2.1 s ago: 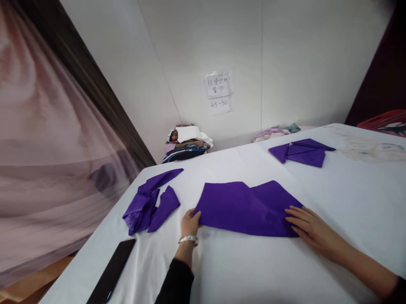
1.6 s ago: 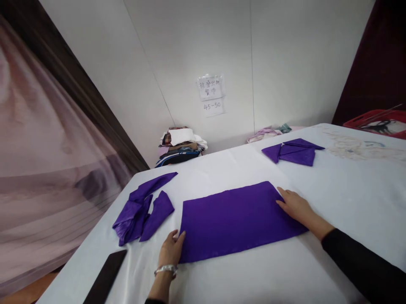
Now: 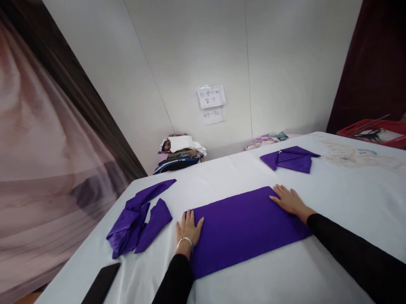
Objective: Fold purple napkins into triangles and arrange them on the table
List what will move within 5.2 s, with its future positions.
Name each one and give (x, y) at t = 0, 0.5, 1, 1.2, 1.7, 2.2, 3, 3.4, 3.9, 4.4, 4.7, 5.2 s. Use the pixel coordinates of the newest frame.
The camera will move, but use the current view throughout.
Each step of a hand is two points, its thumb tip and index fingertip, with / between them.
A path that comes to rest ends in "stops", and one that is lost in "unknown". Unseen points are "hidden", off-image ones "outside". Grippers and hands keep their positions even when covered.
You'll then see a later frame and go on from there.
purple napkin: (241, 228) (234, 222) (235, 225) (235, 225) (240, 231) (238, 230) (242, 228) (243, 228) (243, 230) (266, 224) (266, 218) (268, 215)
left hand: (201, 218)/(192, 211) (211, 239)/(205, 224) (220, 236)/(215, 221) (227, 237)/(220, 222) (214, 222)/(208, 211) (196, 218)/(188, 212) (207, 218)/(199, 211) (185, 233)/(182, 229) (191, 246)/(187, 240) (247, 195)/(240, 188) (278, 204)/(273, 197) (256, 231)/(249, 216)
right hand: (271, 196)/(273, 187) (242, 239)/(237, 216) (255, 231)/(249, 209) (240, 245)/(234, 221) (249, 222)/(245, 206) (252, 204)/(251, 192) (242, 208)/(241, 197) (278, 210)/(275, 201) (242, 245)/(237, 224) (266, 200)/(252, 200) (285, 194)/(267, 200) (279, 204)/(273, 190)

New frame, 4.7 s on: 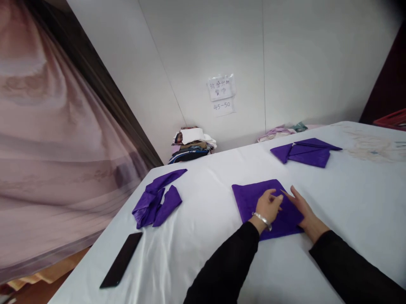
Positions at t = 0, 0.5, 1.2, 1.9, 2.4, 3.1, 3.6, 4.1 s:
left hand: (280, 196)/(276, 189) (255, 219)/(250, 205) (255, 222)/(250, 209) (265, 245)/(261, 222) (268, 257)/(261, 229) (270, 263)/(258, 230) (270, 264)/(265, 235) (267, 253)/(257, 225)
right hand: (289, 187)/(271, 192) (282, 196)/(277, 182) (290, 202)/(291, 191) (280, 219)/(272, 202) (255, 227)/(247, 210) (235, 204)/(230, 194) (234, 199)/(230, 189) (245, 228)/(240, 210)

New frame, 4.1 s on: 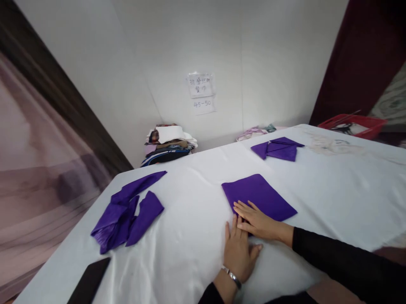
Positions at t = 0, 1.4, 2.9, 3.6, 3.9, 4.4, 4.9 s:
purple napkin: (257, 201) (255, 202) (250, 213) (252, 216) (254, 215) stops
left hand: (262, 247)/(249, 221) (246, 233)/(249, 232) (231, 205)/(223, 193) (234, 200)/(224, 192) (236, 197)/(226, 188) (235, 197)/(225, 189) (242, 203)/(231, 192)
right hand: (239, 226)/(231, 208) (291, 216)/(281, 214) (235, 217)/(230, 199) (252, 196)/(250, 184) (252, 196)/(252, 184) (238, 204)/(233, 190) (254, 196)/(252, 183)

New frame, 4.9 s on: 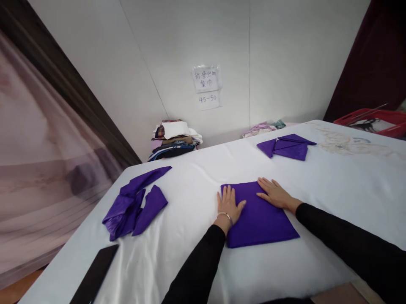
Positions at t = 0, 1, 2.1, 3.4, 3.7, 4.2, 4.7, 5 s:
left hand: (245, 201)/(234, 190) (266, 245)/(251, 217) (260, 242)/(250, 215) (263, 241)/(248, 213) (263, 242)/(248, 213) (261, 241)/(247, 214) (258, 250)/(245, 218) (231, 239)/(219, 218)
right hand: (257, 195)/(255, 181) (210, 213)/(207, 198) (213, 174)/(213, 172) (255, 218)/(255, 197) (251, 226)/(248, 206) (262, 220)/(259, 202) (265, 225)/(259, 207) (268, 225)/(262, 207)

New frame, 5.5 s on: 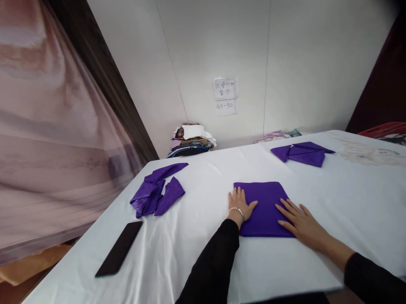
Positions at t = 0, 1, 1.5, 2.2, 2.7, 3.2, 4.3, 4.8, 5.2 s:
purple napkin: (263, 208) (264, 208) (262, 208) (261, 209) (266, 209) (265, 208) (234, 195) stops
left hand: (258, 200)/(244, 190) (261, 242)/(251, 216) (262, 242)/(251, 216) (259, 242)/(251, 215) (255, 233)/(248, 213) (238, 189)/(232, 182) (236, 219)/(237, 218) (237, 215)/(238, 218) (233, 220)/(236, 220)
right hand: (281, 223)/(275, 206) (280, 221)/(274, 205) (224, 207)/(219, 195) (222, 178)/(222, 174) (265, 186)/(263, 184) (298, 221)/(294, 207) (269, 197)/(262, 195) (264, 197)/(259, 197) (269, 199)/(262, 199)

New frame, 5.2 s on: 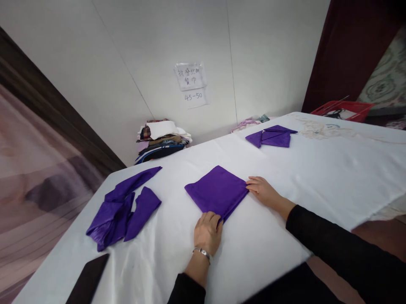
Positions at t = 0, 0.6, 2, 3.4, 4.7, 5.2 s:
left hand: (218, 220)/(221, 219) (217, 225)/(221, 230) (214, 227)/(218, 231) (210, 230)/(215, 231) (227, 210)/(215, 196) (202, 187)/(191, 183)
right hand: (250, 188)/(244, 190) (252, 187)/(245, 186) (205, 211)/(202, 198) (213, 207)/(210, 192) (230, 196)/(224, 185) (230, 197)/(224, 185)

